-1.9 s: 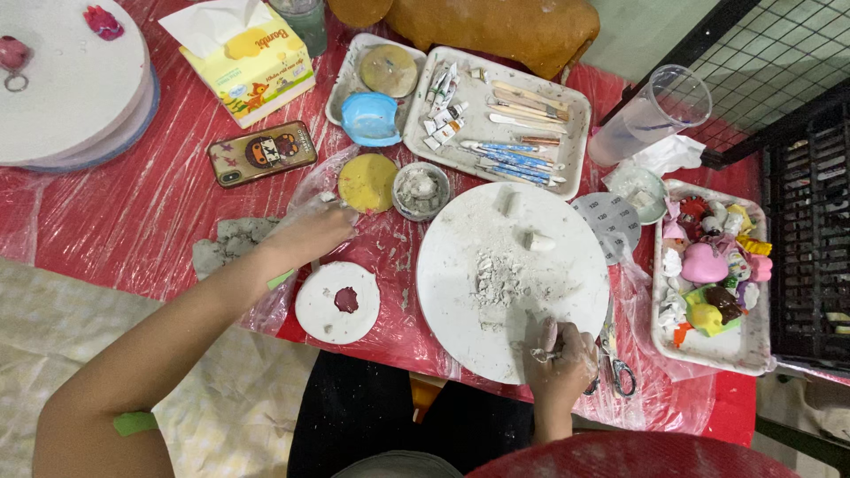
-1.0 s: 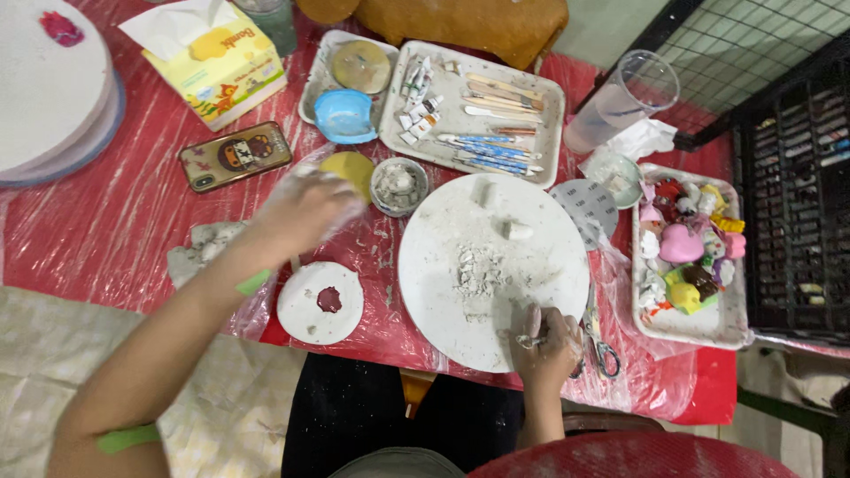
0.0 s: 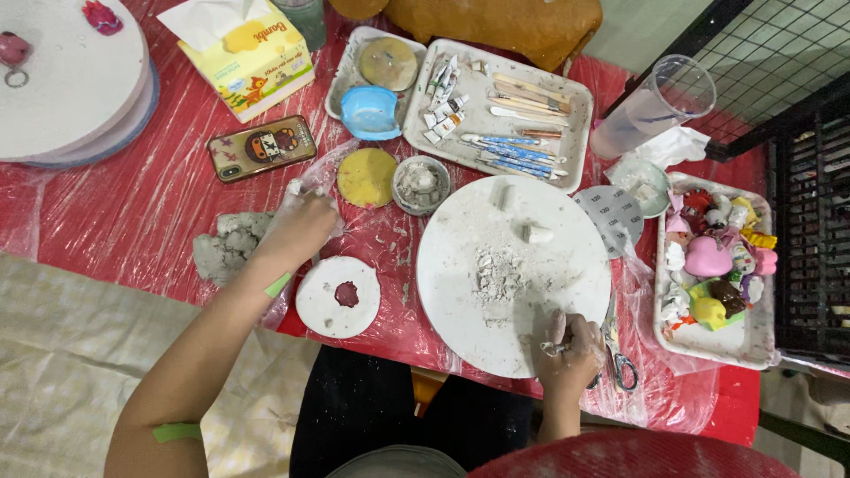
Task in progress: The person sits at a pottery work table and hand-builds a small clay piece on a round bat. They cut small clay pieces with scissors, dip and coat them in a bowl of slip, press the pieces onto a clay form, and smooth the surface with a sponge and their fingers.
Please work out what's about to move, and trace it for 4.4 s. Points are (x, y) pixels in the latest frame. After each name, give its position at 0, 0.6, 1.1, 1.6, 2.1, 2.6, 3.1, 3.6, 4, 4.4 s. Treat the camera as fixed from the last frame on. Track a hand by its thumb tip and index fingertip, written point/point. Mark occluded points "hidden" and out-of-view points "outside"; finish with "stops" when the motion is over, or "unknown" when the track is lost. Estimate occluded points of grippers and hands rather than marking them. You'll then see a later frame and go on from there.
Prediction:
left hand: (330, 226)/(326, 228) (379, 235)/(380, 241) (388, 231)/(405, 221) (398, 238)/(407, 220) (389, 267)/(408, 250) (389, 303)/(402, 291) (389, 300)/(410, 291) (400, 298)/(405, 288) (385, 295)/(398, 284) (431, 252)/(438, 240)

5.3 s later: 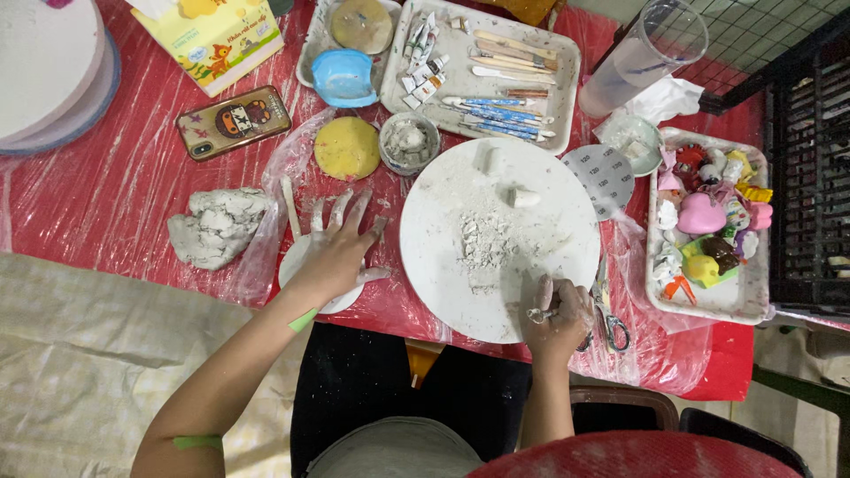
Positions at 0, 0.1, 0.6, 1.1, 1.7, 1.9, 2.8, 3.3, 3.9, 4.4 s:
wooden-handled wire loop tool: (547, 315) (548, 316) (548, 315) (548, 315) (547, 315) (547, 316) (550, 313) (542, 303) (512, 289) hidden
left hand: (386, 274)/(382, 222) (384, 275)/(380, 232) (383, 272)/(381, 269) (377, 262)/(379, 260) (465, 244)/(495, 238) (405, 241)/(406, 228) (383, 229)/(375, 224) (483, 268)/(469, 207) (454, 257)/(475, 226) (400, 188)/(401, 109)
right hand: (545, 278)/(542, 291) (546, 278)/(543, 289) (546, 280)/(543, 294) (546, 279)/(543, 289) (545, 279)/(543, 295) (544, 278)/(541, 294) (539, 277)/(538, 291) (534, 297)/(566, 244) (503, 280)/(508, 221) (544, 221)/(556, 218)

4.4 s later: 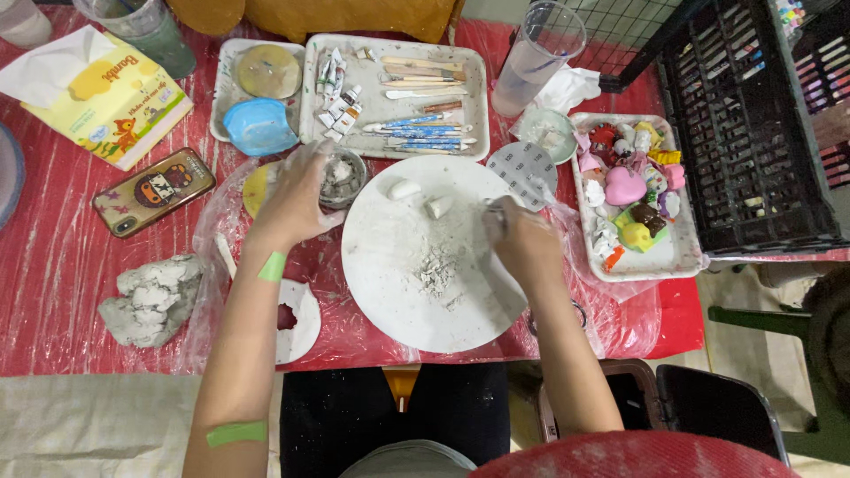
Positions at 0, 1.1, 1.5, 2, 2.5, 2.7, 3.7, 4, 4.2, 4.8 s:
small round cup of clay scraps: (339, 177) (347, 331) (358, 316) (364, 301) stops
left hand: (346, 216)/(329, 141) (362, 363)/(348, 293) (379, 344)/(357, 270) (385, 327)/(363, 259) (359, 273)/(364, 246) (369, 266)/(372, 227) (400, 333)/(365, 247) (388, 300)/(366, 241) (336, 271)/(370, 228) (301, 270)/(371, 226)
right hand: (488, 218)/(499, 213) (483, 252)/(482, 229) (489, 254)/(497, 232) (459, 244)/(461, 214) (447, 240)/(429, 225) (495, 229)/(486, 213) (396, 245)/(381, 240) (397, 229)/(382, 240) (399, 226)/(382, 240) (405, 234)/(378, 260)

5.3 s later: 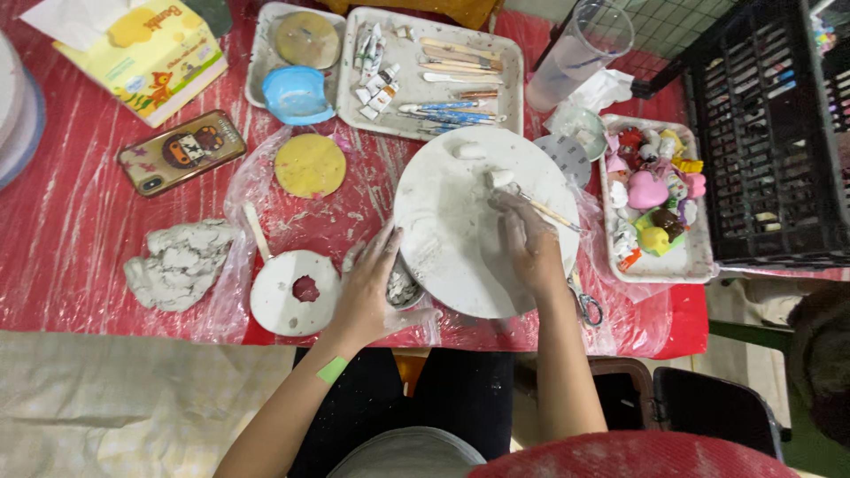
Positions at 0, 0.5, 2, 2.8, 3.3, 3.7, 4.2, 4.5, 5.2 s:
flat wooden stick: (256, 231) hidden (439, 200) (504, 217) (535, 222) (571, 273) hidden hidden hidden
small blocky white clay piece: (499, 178) (499, 178) (499, 178) (499, 178) (512, 173) (523, 169) (517, 153) stops
left hand: (436, 317)/(394, 229) (277, 230)/(257, 231) (431, 200)/(430, 194) (482, 215)/(480, 203) (515, 222)/(510, 206) (502, 190)/(499, 182) (462, 156)/(464, 150) (471, 144)/(469, 144) (472, 134)/(472, 140)
right hand: (507, 213)/(499, 198) (500, 234)/(505, 228) (509, 225)/(519, 230) (524, 248)/(519, 224) (529, 232)/(535, 216) (556, 261)/(558, 244) (526, 237)/(512, 211) (506, 252)/(497, 235) (507, 232)/(500, 206)

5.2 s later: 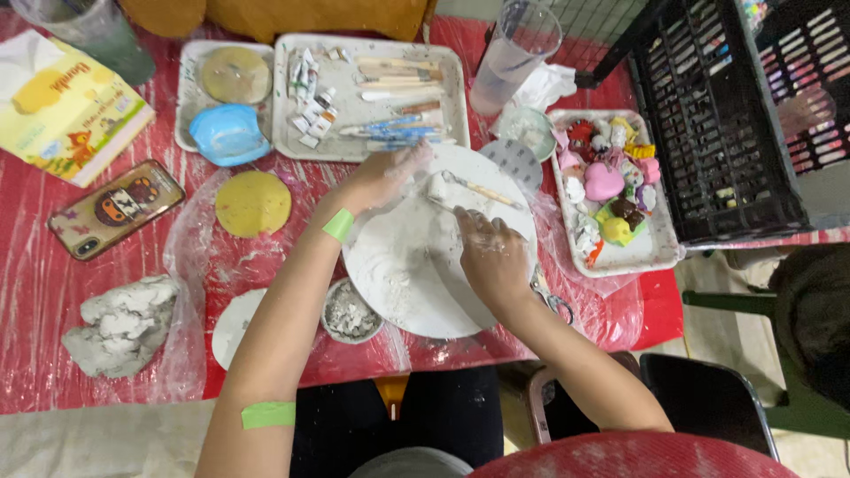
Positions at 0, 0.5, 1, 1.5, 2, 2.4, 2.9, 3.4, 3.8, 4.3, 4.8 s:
small round cup of clay scraps: (352, 311) (352, 311) (352, 311) (352, 311) (352, 311) (352, 311) (352, 311) (365, 307) stops
flat wooden stick: hidden hidden hidden (414, 265) (386, 252) (417, 192) (484, 229) (451, 244) (393, 279) (418, 237) (399, 276)
left hand: (422, 145)/(427, 149) (427, 154)/(428, 149) (394, 106)/(427, 144) (402, 119)/(428, 146) (411, 120)/(426, 147) (413, 122)/(425, 139) (392, 163)/(401, 139) (402, 339)/(347, 236) (406, 333)/(348, 239) (417, 332)/(350, 239) (414, 324)/(348, 239)
right hand: (472, 238)/(462, 212) (470, 274)/(447, 249) (420, 198)/(399, 175) (454, 272)/(425, 249) (429, 270)/(398, 248) (454, 217)/(434, 191) (507, 242)/(499, 234) (483, 281)/(468, 250) (413, 324)/(410, 281) (447, 260)/(438, 238) (432, 292)/(412, 271)

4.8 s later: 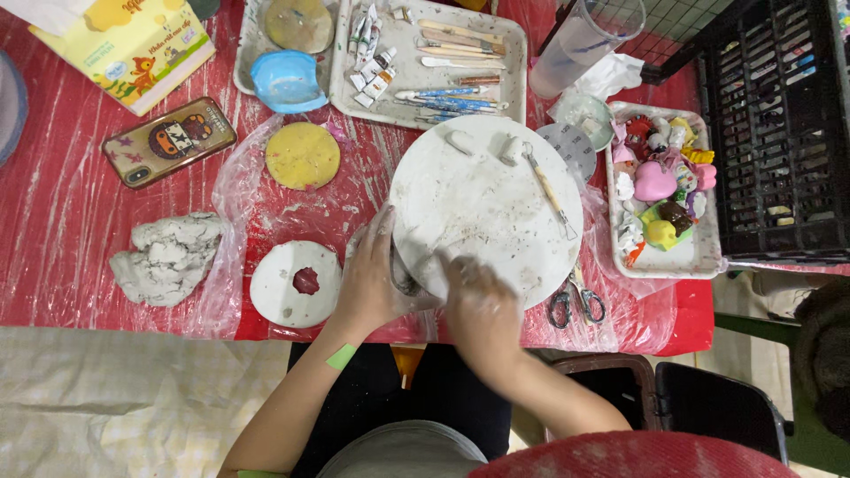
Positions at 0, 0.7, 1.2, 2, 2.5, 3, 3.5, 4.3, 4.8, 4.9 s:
small round cup of clay scraps: (402, 272) (402, 270) (404, 269) (399, 268) (399, 271) (403, 275) (403, 276) (367, 296) (406, 276) (428, 269)
flat wooden stick: (432, 252) (497, 215) (429, 274) (409, 283) (502, 247) (432, 277) (461, 238) (405, 295) (458, 286) (485, 282)
left hand: (439, 302)/(386, 208) (445, 303)/(387, 207) (446, 302)/(388, 208) (441, 287)/(380, 205) (447, 306)/(375, 209) (446, 304)/(377, 213) (445, 307)/(380, 215) (393, 323)/(340, 247) (430, 310)/(393, 236) (449, 309)/(419, 230)
right hand: (462, 273)/(445, 249) (519, 238)/(522, 249) (462, 305)/(451, 275) (445, 308)/(431, 280) (529, 274)/(525, 260) (461, 321)/(453, 281) (491, 267)/(481, 247) (445, 318)/(430, 302) (501, 317)/(487, 302) (520, 314)/(508, 297)

